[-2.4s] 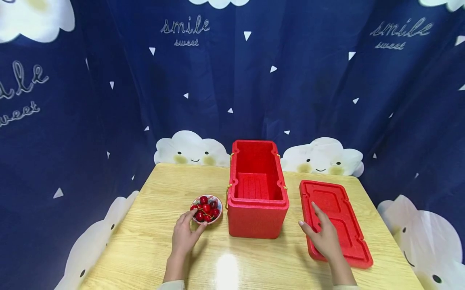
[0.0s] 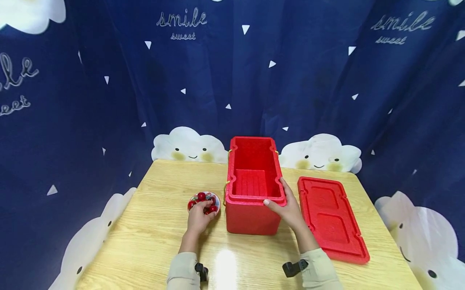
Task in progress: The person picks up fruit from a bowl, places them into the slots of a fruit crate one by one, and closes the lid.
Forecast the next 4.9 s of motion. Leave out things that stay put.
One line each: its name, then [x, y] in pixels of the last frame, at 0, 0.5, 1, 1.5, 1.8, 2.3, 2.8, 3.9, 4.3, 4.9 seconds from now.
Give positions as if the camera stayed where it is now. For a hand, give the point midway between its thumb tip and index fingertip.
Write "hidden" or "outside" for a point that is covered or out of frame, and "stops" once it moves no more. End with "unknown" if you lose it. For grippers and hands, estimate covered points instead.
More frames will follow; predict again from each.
red cherry: hidden hidden hidden [213, 196] [215, 194] [215, 189] [219, 185] [227, 166] [233, 163] [243, 165]
left hand: [217, 207] [217, 208] [217, 204] [217, 196] [218, 193] [219, 188] [223, 185] [232, 165] [237, 163] [248, 164]

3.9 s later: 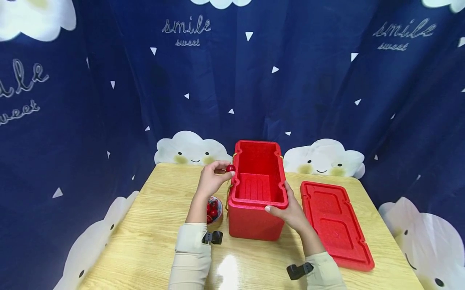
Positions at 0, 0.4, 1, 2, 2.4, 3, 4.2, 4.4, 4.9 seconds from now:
red cherry: [230, 169] [236, 167] [246, 169] [260, 179] [260, 180] hidden [244, 196] stops
left hand: [234, 169] [240, 166] [251, 168] [263, 178] [264, 180] [263, 178] [252, 178] [250, 179] [243, 180]

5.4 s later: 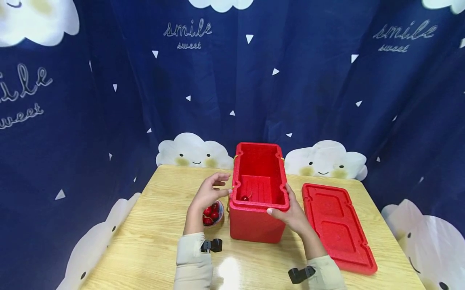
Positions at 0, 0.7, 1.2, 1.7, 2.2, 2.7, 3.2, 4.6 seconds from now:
left hand: [232, 183] [218, 195] [210, 205] [209, 208] [211, 209] [211, 210] [211, 209] [212, 197]

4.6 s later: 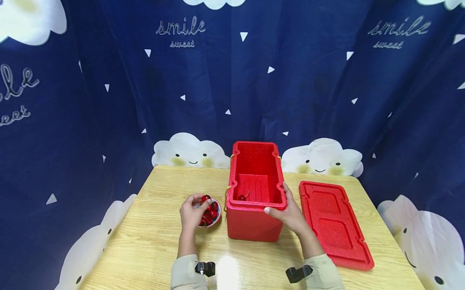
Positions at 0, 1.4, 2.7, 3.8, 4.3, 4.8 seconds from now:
dark red cherry: [206, 199] [211, 189] [224, 175] [242, 174] [246, 179] [252, 180]
left hand: [209, 198] [215, 189] [227, 176] [244, 173] [249, 178] [254, 180]

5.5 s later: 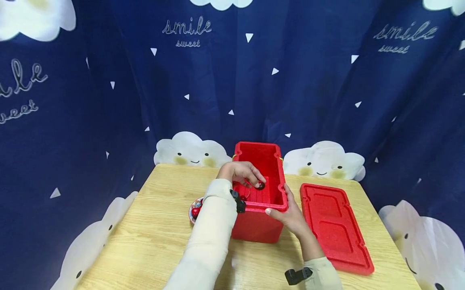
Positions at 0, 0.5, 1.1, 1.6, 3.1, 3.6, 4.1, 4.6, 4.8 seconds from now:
left hand: [264, 184] [267, 184] [268, 178] [264, 175] [222, 184] [216, 199] [215, 203] stops

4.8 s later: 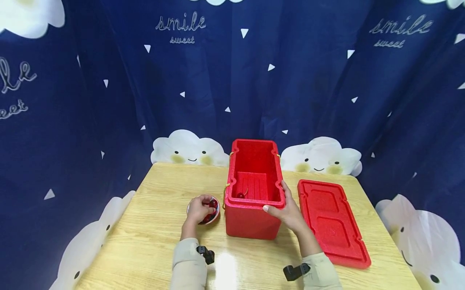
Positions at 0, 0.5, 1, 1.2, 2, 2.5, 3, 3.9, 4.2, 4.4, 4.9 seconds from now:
dark red cherry: [213, 204] [214, 203] [212, 201] [211, 199] [212, 190] [213, 185] [215, 179] [223, 169] [228, 168] [230, 167] [238, 168]
left hand: [216, 204] [217, 204] [215, 202] [214, 200] [213, 191] [215, 186] [217, 180] [224, 170] [229, 169] [233, 169] [242, 169]

